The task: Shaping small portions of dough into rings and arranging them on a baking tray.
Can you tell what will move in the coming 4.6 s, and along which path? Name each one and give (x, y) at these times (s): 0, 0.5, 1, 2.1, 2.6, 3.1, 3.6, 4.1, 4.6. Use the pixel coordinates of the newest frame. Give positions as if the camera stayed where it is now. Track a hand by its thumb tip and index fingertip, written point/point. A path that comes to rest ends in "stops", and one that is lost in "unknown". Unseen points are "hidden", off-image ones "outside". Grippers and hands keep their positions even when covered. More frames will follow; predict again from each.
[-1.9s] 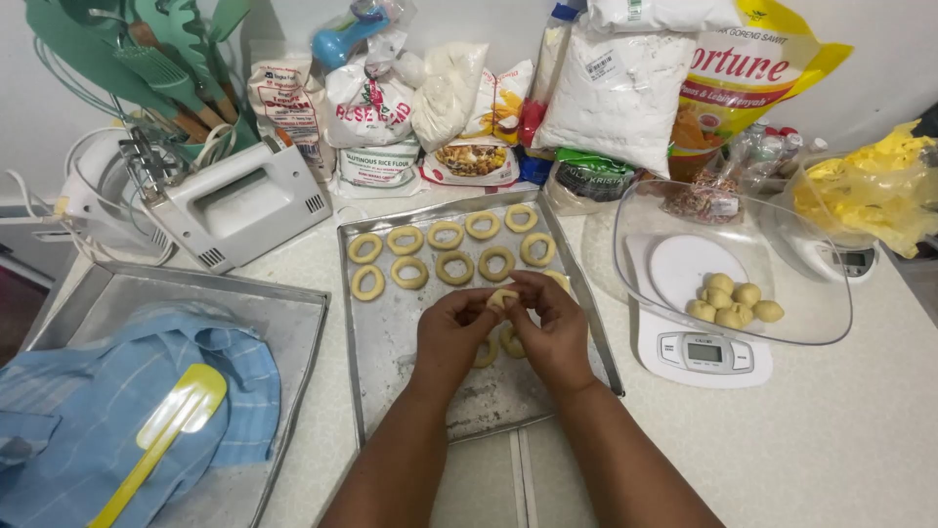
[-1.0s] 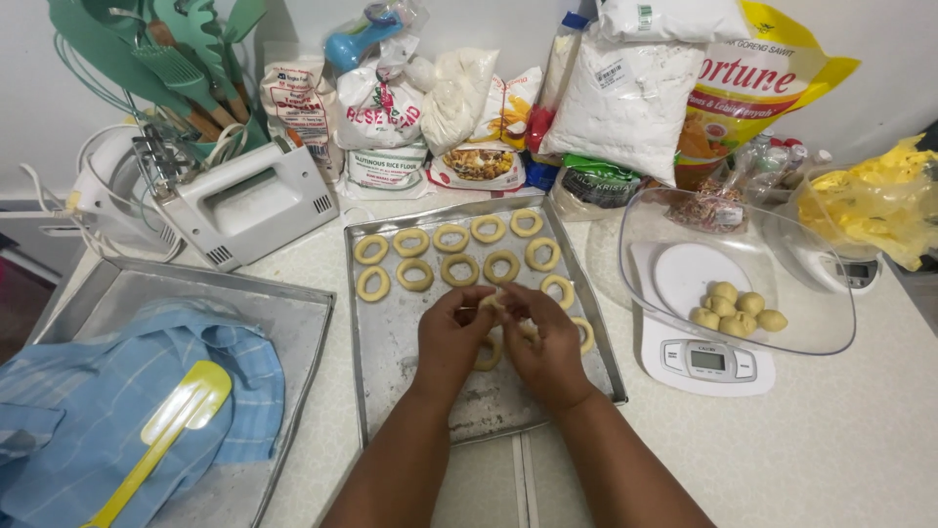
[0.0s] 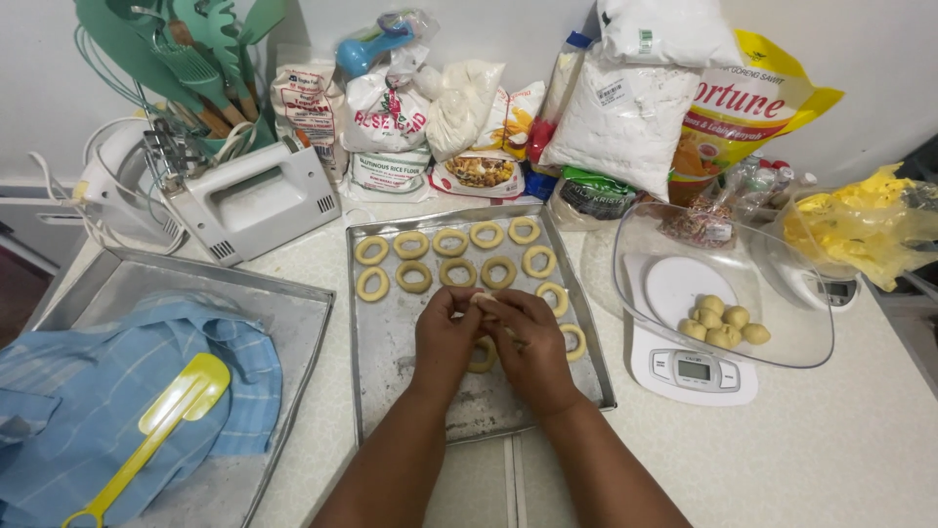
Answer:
pale dough piece shaped into a ring: (482, 299) (499, 305) (491, 308) (496, 306) (500, 308) (496, 306) stops
left hand: (478, 301)/(483, 294) (498, 313)/(492, 304) (484, 309)/(494, 297) (501, 312)/(487, 302) (494, 306)/(501, 297) (486, 300)/(492, 294) stops
right hand: (491, 318)/(484, 297) (512, 310)/(514, 287) (507, 311)/(499, 300) (512, 307)/(504, 299) (516, 308)/(509, 306) (506, 304)/(505, 299) (491, 309)/(500, 295) (507, 297)/(502, 302) (499, 309)/(507, 301)

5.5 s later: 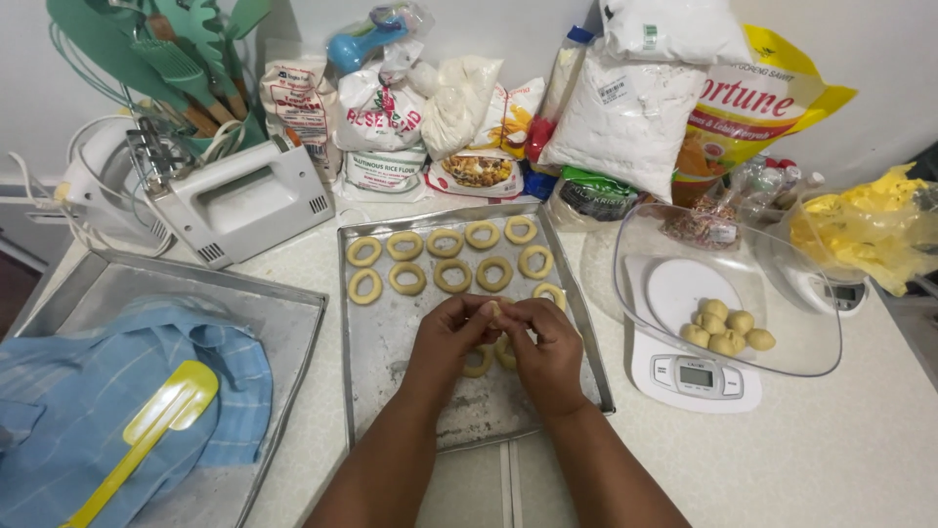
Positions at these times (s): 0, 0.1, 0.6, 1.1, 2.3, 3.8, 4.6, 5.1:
left hand: (493, 301)/(500, 296) (493, 302)/(501, 297) (491, 298)/(502, 303) (481, 300)/(491, 293) (510, 321)/(505, 299) (501, 309)/(495, 296) (491, 306)/(496, 316) (482, 304)/(484, 316)

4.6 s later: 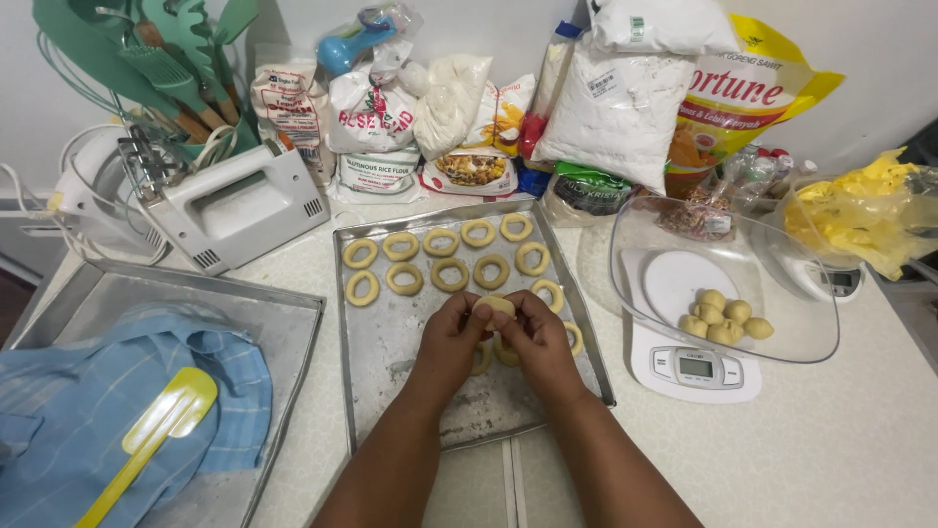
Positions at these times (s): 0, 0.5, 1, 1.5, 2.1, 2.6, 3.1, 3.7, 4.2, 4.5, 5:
pale dough piece shaped into a ring: (494, 308) (488, 307) (495, 307) (497, 307) (493, 317) (491, 313) (491, 311) (497, 314) (496, 312) (498, 320) (506, 322)
right hand: (495, 312)/(492, 312) (493, 310)/(494, 309) (501, 309)/(493, 316) (507, 308)/(495, 312) (497, 318)/(497, 319) (496, 326)/(506, 288) (495, 324)/(495, 298) stops

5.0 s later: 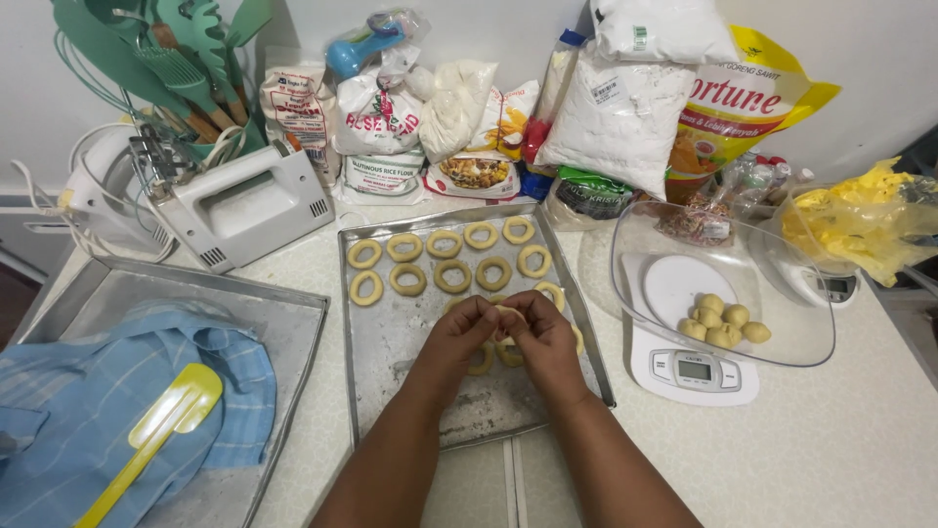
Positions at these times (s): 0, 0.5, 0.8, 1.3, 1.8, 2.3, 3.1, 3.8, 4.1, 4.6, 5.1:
left hand: (498, 306)/(498, 325) (488, 306)/(494, 323) (489, 306)/(490, 298) (485, 305)/(491, 301) (485, 305)/(490, 300) (490, 308)/(492, 300) (496, 310)/(498, 302) (489, 307)/(488, 296) (495, 313)/(495, 298) (504, 316)/(499, 301) (506, 317)/(505, 300)

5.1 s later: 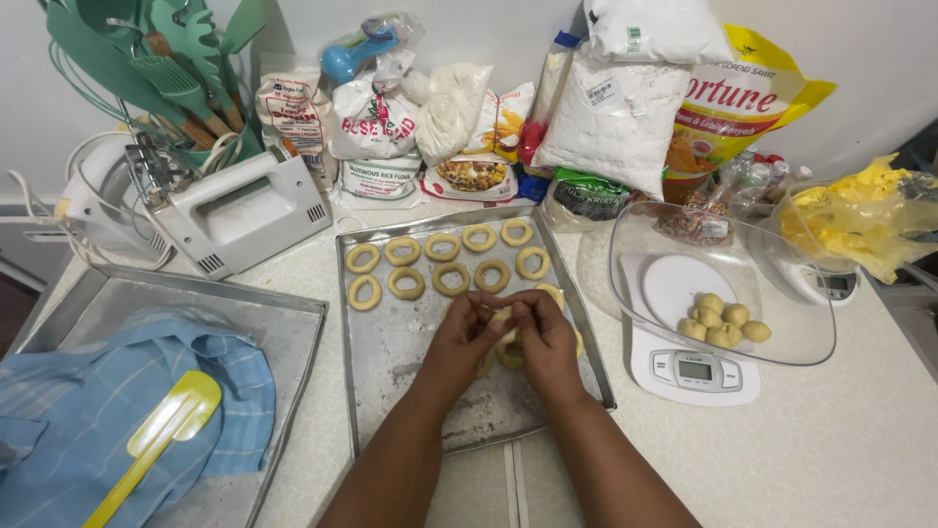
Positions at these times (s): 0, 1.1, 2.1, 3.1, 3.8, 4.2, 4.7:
pale dough piece shaped into a ring: (504, 323) (501, 324) (484, 323) (380, 320) (376, 335) stops
small pale dough portion: (708, 317) (708, 317) (708, 317) (708, 317) (708, 317) (708, 317) (662, 308)
left hand: (504, 320)/(503, 303) (490, 313)/(487, 295) (477, 307)/(480, 300) (372, 330)/(383, 295) (358, 330)/(370, 294) (368, 321)/(374, 288) (427, 283)/(426, 268)
right hand: (520, 306)/(502, 303) (520, 304)/(504, 303) (525, 299)/(511, 301) (504, 310)/(492, 326) (515, 305)/(498, 322) (570, 281)/(563, 283) (706, 292)/(722, 311)

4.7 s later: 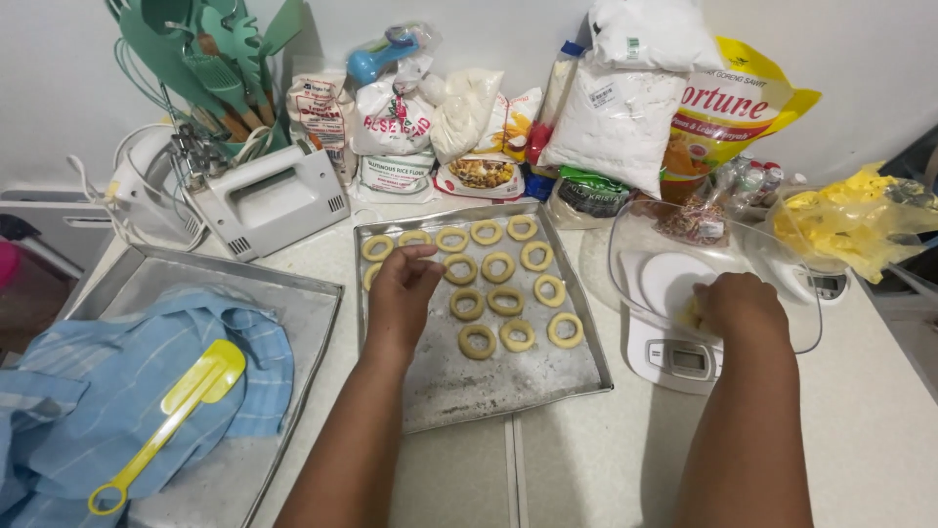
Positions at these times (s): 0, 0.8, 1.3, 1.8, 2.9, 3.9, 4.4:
small pale dough portion: (655, 296) (557, 269) (502, 300) (503, 302) (503, 295) (494, 296) (486, 295)
left hand: (438, 265)/(437, 252) (470, 286)/(477, 272) (500, 294)/(503, 286) (502, 305)/(497, 300) (491, 304)/(494, 292) (490, 299)/(494, 292) (481, 300)/(485, 290)
right hand: (700, 287)/(716, 306) (559, 268)/(569, 267) (497, 307)/(501, 287) (503, 302)/(497, 286) (506, 302)/(515, 276) (505, 300)/(505, 289) (484, 314)/(489, 280)

